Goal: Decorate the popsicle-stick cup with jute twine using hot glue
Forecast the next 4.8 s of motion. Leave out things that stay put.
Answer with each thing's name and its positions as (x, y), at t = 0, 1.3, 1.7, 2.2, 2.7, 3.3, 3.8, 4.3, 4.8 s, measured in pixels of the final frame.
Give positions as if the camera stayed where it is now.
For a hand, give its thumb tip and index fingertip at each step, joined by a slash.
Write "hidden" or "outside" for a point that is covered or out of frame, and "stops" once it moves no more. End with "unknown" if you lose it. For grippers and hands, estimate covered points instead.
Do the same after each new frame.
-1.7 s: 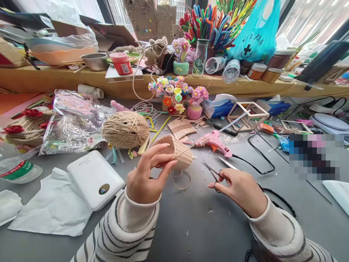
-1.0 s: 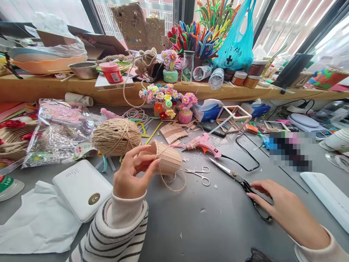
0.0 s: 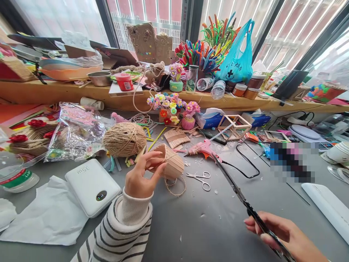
popsicle-stick cup: (171, 163) (174, 165) (173, 166) (178, 166) stops
large black-handled scissors: (245, 204) (195, 185) (193, 185) (187, 184) (182, 179) stops
length of jute twine: (177, 192) (184, 191) stops
left hand: (165, 164)/(159, 154) (166, 164)/(158, 154) (166, 164)/(159, 155) (167, 168)/(162, 157) (169, 170)/(162, 158) stops
right hand: (259, 233)/(255, 233) (208, 219)/(212, 203) (209, 221)/(214, 205) (203, 217)/(209, 202) (196, 211)/(203, 197) (193, 213)/(201, 200) (191, 210)/(200, 200) (193, 206)/(203, 209) (197, 201)/(199, 205)

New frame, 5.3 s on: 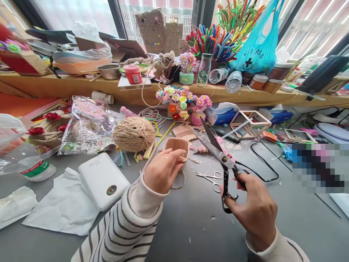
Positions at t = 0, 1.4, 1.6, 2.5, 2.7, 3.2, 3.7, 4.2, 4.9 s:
large black-handled scissors: (226, 163) (217, 170) (215, 182) (201, 176) (200, 174) (202, 173) (200, 177) (205, 183) (203, 182)
left hand: (180, 162)/(187, 153) (198, 171)/(197, 161) (206, 181)/(192, 155) (209, 181)/(209, 170) (207, 179)/(209, 171) (211, 181)/(213, 186) (209, 183)/(214, 198) (214, 192)/(220, 210) (213, 191)/(219, 211)
right hand: (225, 184)/(234, 179) (217, 194)/(225, 187) (209, 206)/(214, 200) (207, 206)/(204, 191) (204, 211)/(200, 195) (202, 207)/(199, 195) (216, 192)/(213, 194) (214, 151)/(207, 145) (206, 153)/(200, 147)

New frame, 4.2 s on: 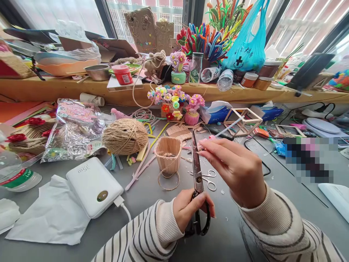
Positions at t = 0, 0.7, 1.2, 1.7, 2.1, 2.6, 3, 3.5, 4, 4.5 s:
right hand: (205, 151)/(197, 145) (197, 153)/(191, 148) (198, 149)/(189, 147) (196, 150)/(190, 148) (197, 150)/(190, 148) (197, 151)/(191, 147) (199, 150)/(191, 147) (199, 152)/(194, 155) (200, 151)/(194, 155) (199, 151)/(195, 151)

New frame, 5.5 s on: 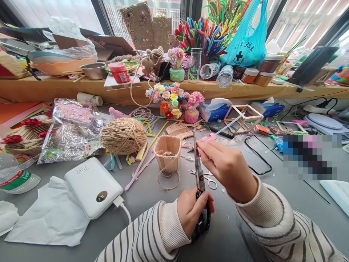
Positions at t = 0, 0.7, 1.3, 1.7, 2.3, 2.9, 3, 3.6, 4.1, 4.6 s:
large black-handled scissors: (200, 182) (200, 181) (200, 180) (200, 180) (202, 189) (201, 199) (201, 199) (198, 187) (196, 178) (194, 170)
left hand: (209, 189)/(214, 209) (208, 187)/(213, 207) (209, 188)/(213, 206) (212, 186)/(215, 206) (213, 201)/(219, 217) (209, 215)/(222, 241) (208, 213)/(222, 238) (207, 194)/(218, 214) (205, 185)/(209, 201) (195, 183)/(197, 195)
right hand: (200, 150)/(195, 147) (200, 149)/(194, 149) (205, 149)/(196, 146) (202, 149)/(196, 149) (230, 130)/(223, 128) (234, 129)/(229, 128) (237, 126)/(231, 126) (215, 147)/(209, 147) (200, 162)/(193, 159) (208, 161)/(200, 163)

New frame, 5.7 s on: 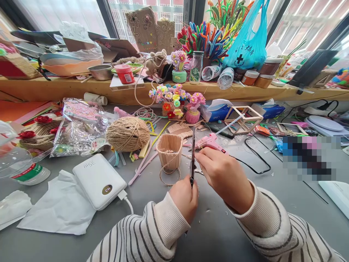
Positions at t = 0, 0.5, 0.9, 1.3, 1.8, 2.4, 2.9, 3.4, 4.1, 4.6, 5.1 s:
large black-handled scissors: (193, 167) (193, 169) (193, 174) (189, 172) (209, 170) (216, 174) (231, 198) (228, 196) (221, 183) (213, 174) (209, 175)
length of jute twine: (170, 182) (170, 182) (170, 182) (170, 182) (170, 182) (170, 182) (176, 180) (176, 166) stops
left hand: (194, 180)/(195, 191) (195, 179)/(198, 193) (205, 182)/(211, 197) (201, 180)/(211, 194) (213, 178)/(219, 183) (224, 185)/(223, 182) (170, 166)/(167, 164) (171, 168)/(172, 171) (174, 172)/(176, 174) stops
right hand: (201, 157)/(198, 164) (200, 156)/(196, 161) (215, 147)/(207, 146) (233, 159)/(233, 151) (208, 211)/(201, 196) (211, 208)/(208, 194) (268, 248)/(247, 234) (264, 225)/(248, 222) (249, 195)/(238, 198) (236, 178)/(229, 186) (230, 177)/(225, 187)

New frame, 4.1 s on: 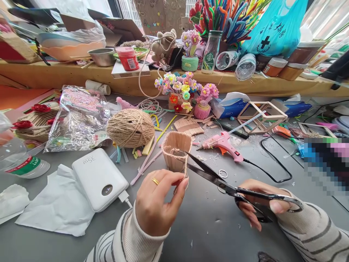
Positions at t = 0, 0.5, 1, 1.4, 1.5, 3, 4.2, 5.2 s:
popsicle-stick cup: (177, 151) (177, 151) (177, 151) (177, 151) (177, 151) (177, 151) (179, 154) (186, 167)
large black-handled scissors: (234, 192) (224, 179) (219, 179) (219, 179) (219, 179) (235, 194) hidden (298, 195)
length of jute twine: (186, 169) (186, 171) (185, 171) (184, 172) (184, 172) (158, 183) (139, 144) (169, 188)
left hand: (182, 177)/(184, 180) (182, 180)/(186, 182) (182, 180)/(185, 183) (178, 178)/(184, 183) (177, 178)/(183, 183) (139, 172)/(145, 168) (177, 155)/(150, 152) (166, 152)/(177, 147)
right hand: (275, 214)/(255, 212) (256, 190)/(244, 196) (249, 187)/(238, 196) (250, 188)/(242, 198) (249, 188)/(244, 200) (262, 220)/(255, 213) unknown

